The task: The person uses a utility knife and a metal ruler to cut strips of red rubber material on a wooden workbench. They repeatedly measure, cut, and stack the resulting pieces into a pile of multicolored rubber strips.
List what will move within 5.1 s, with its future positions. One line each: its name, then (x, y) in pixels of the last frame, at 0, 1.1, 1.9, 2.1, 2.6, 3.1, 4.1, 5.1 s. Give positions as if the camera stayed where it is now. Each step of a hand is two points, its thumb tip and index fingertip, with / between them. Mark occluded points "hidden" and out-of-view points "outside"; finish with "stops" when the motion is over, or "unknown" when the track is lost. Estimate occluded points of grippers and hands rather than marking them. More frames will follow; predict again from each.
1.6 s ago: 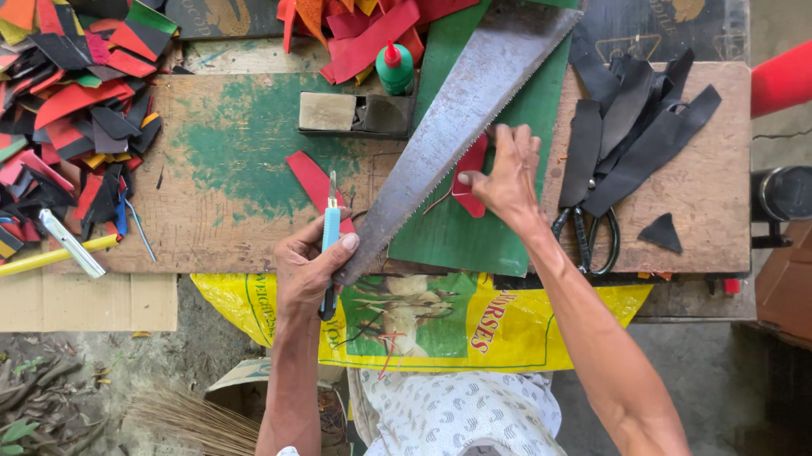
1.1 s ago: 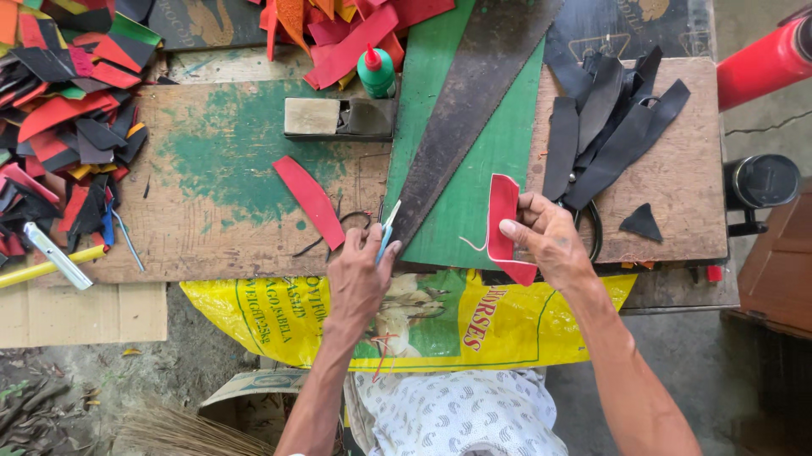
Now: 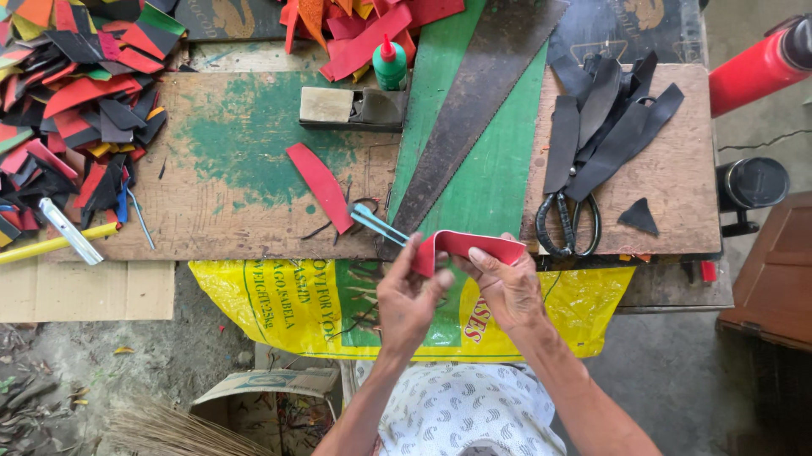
handleless metal saw blade: (472, 101) (472, 101) (472, 101) (472, 101) (472, 101) (472, 101) (472, 101) (470, 76)
light blue utility knife: (381, 225) (381, 225) (381, 225) (381, 225) (381, 225) (381, 225) (324, 166) (351, 226)
red rubber strip: (467, 246) (419, 219) (408, 224) (424, 198) hidden hidden hidden hidden
red rubber strip: (321, 185) (321, 185) (321, 185) (321, 185) (321, 185) (266, 132) (453, 151) (453, 151)
left hand: (450, 277)/(418, 234) (426, 220)/(419, 186) (391, 197)/(368, 189) (371, 178)/(368, 151) (287, 37)/(246, 32) (280, 150)/(268, 145) (344, 192)/(335, 179) (382, 236)/(388, 235)
right hand: (477, 256)/(484, 243) (469, 276)/(463, 262) (447, 253)/(444, 242) (488, 207)/(486, 187) (481, 224)/(478, 210) (455, 231)/(453, 214) (509, 196)/(519, 160) (451, 232)/(460, 174)

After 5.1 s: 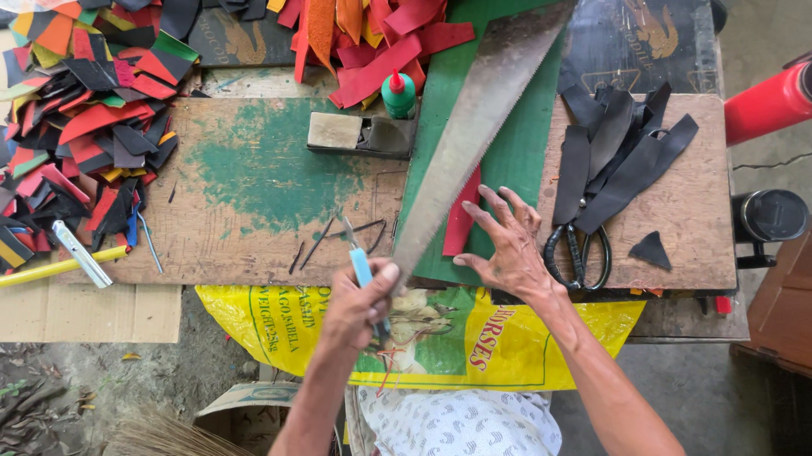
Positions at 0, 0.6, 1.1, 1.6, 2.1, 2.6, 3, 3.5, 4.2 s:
handleless metal saw blade: (476, 120) (500, 140) (494, 141) (491, 143) (488, 142) (490, 139) (491, 135) (481, 133) (481, 133)
light blue utility knife: (363, 272) (421, 295) (421, 286) (419, 286) (416, 286) (416, 286) (411, 284) (365, 174) (357, 147)
left hand: (390, 269)/(396, 268) (445, 298)/(445, 289) (447, 293)/(447, 292) (445, 295)/(446, 297) (445, 299)/(445, 300) (443, 299)/(442, 299) (434, 299)/(432, 297) (376, 206)/(391, 209) (358, 170)/(365, 191)
right hand: (457, 263)/(466, 206) (467, 217)/(473, 179) (466, 207)/(471, 168) (464, 208)/(468, 171) (465, 209)/(469, 173) (455, 240)/(467, 172) (454, 236)/(463, 182) (453, 248)/(454, 188) (446, 247)/(449, 190)

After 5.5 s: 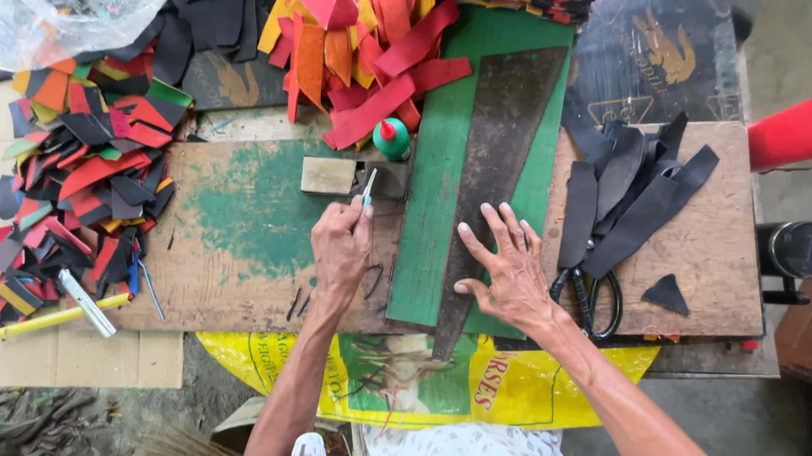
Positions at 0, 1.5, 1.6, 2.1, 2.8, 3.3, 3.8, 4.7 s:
light blue utility knife: (365, 203) (448, 256) (449, 254) (450, 257) (446, 293) (436, 305) (448, 257) (377, 302)
left hand: (368, 209)/(364, 205) (447, 259)/(449, 251) (448, 259)/(449, 251) (449, 265)/(451, 263) (445, 308)/(446, 300) (435, 314)/(437, 301) (448, 261)/(449, 258) (391, 316)/(396, 313)

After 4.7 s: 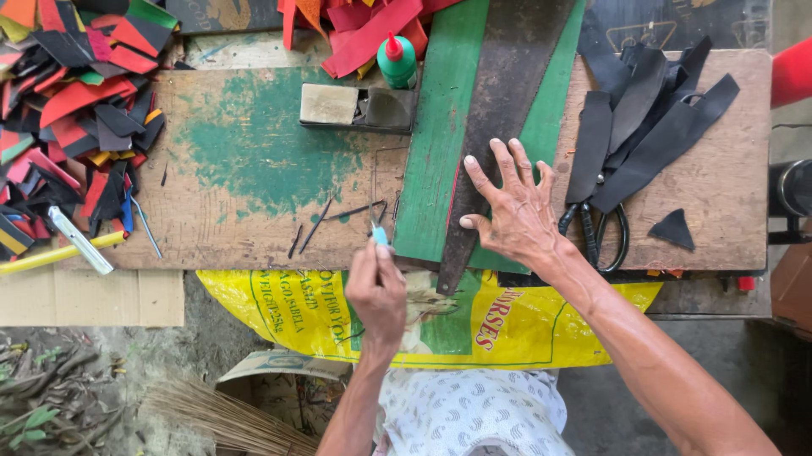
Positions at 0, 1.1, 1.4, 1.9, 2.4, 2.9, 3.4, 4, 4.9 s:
handleless metal saw blade: (505, 91) (505, 91) (505, 91) (456, 92) (483, 93) (498, 74) (483, 83) (494, 35) (517, 18)
light blue utility knife: (379, 238) (452, 198) (435, 261) (319, 226) (375, 242) (434, 275) (383, 245) (352, 185) outside
red rubber strip: hidden hidden hidden (464, 179) (506, 244) (493, 219) (434, 15) hidden hidden
pile of red, orange and yellow strips: (358, 25) (358, 25) (358, 25) (358, 25) (358, 25) (358, 25) (358, 25) (358, 25) outside
left hand: (393, 252)/(399, 249) (450, 211)/(450, 214) (429, 274)/(430, 268) (339, 235)/(329, 208) (388, 243)/(379, 226) (458, 290)/(445, 258) (403, 245)/(392, 238) (374, 199)/(366, 194) (366, 4)/outside
right hand: (465, 223)/(469, 160) (467, 222)/(469, 159) (465, 220)/(469, 157) (474, 168)/(500, 117) (524, 214)/(530, 180) (515, 193)/(530, 160) outside (443, 224)/(457, 187) outside

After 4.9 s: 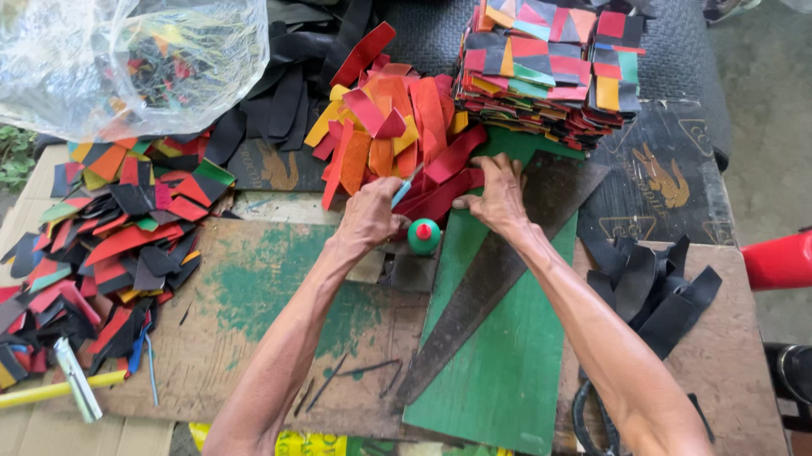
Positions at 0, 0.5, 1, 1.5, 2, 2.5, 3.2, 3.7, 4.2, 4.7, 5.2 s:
light blue utility knife: (401, 193) (375, 179) (284, 219) (258, 245) stops
pile of red, orange and yellow strips: (393, 142) (391, 141) (375, 138) stops
stack of multicolored patchwork strips: (523, 86) (523, 86) (523, 86) (523, 86) (520, 56) (519, 50) (511, 52) (515, 55) (519, 55) (510, 61) (521, 58)
red, black, yellow and green patchwork strip: (527, 61) (527, 61) (527, 61) (527, 61) (532, 38) (532, 32) (524, 33) (529, 33) (532, 34) (526, 38) (542, 36)
left hand: (409, 221)/(400, 190) (387, 195)/(374, 187) (300, 213)/(281, 201) (528, 75)/(499, 98) (527, 46)/(509, 72) (522, 46)/(503, 64) (518, 38)/(479, 87) (520, 41)/(499, 61) (525, 48)/(489, 77) (514, 47)/(497, 54) (510, 50)/(511, 58)
right hand: (460, 207)/(477, 165) (427, 170)/(437, 131) (495, 179)/(491, 159) (631, 89)/(674, 85) (603, 73)/(631, 57) (604, 71)/(634, 56) (596, 72)/(630, 57) (597, 72)/(629, 58) (602, 72)/(625, 60) (599, 76)/(624, 62) (601, 78)/(630, 67)

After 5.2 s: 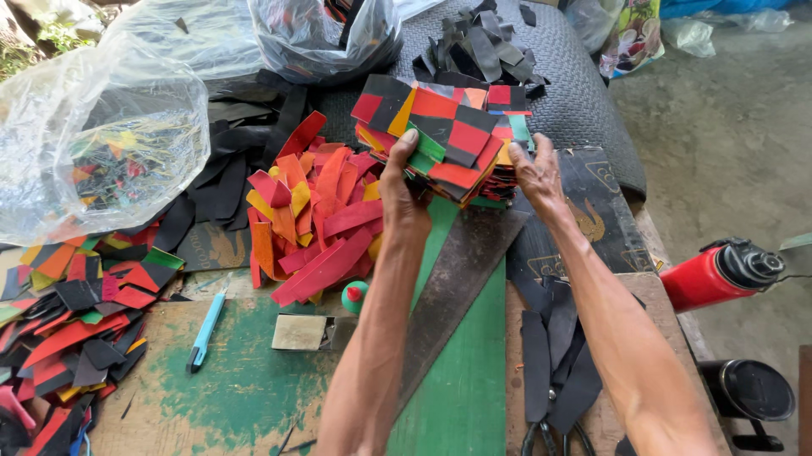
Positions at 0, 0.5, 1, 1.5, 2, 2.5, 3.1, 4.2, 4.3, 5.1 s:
handleless metal saw blade: (457, 284) (457, 284) (457, 284) (457, 284) (457, 284) (457, 284) (457, 284) (457, 284) (457, 284) (459, 302)
stack of multicolored patchwork strips: (425, 139) (499, 332) outside outside outside outside (318, 442) (296, 450) stops
red, black, yellow and green patchwork strip: (425, 127) (502, 329) outside outside outside outside (316, 443) (415, 430) (451, 443) (463, 445)
left hand: (409, 136)/(420, 139) (481, 319)/(487, 275) outside/(498, 389) outside outside outside/(268, 448) (310, 416)/(321, 384) outside outside (403, 450)/(387, 425)
right hand: (511, 144)/(538, 132) (554, 332)/(523, 272) outside/(526, 428) outside outside outside (323, 417)/(336, 363) (437, 388)/(449, 367) (463, 397)/(478, 368) outside/(476, 446)

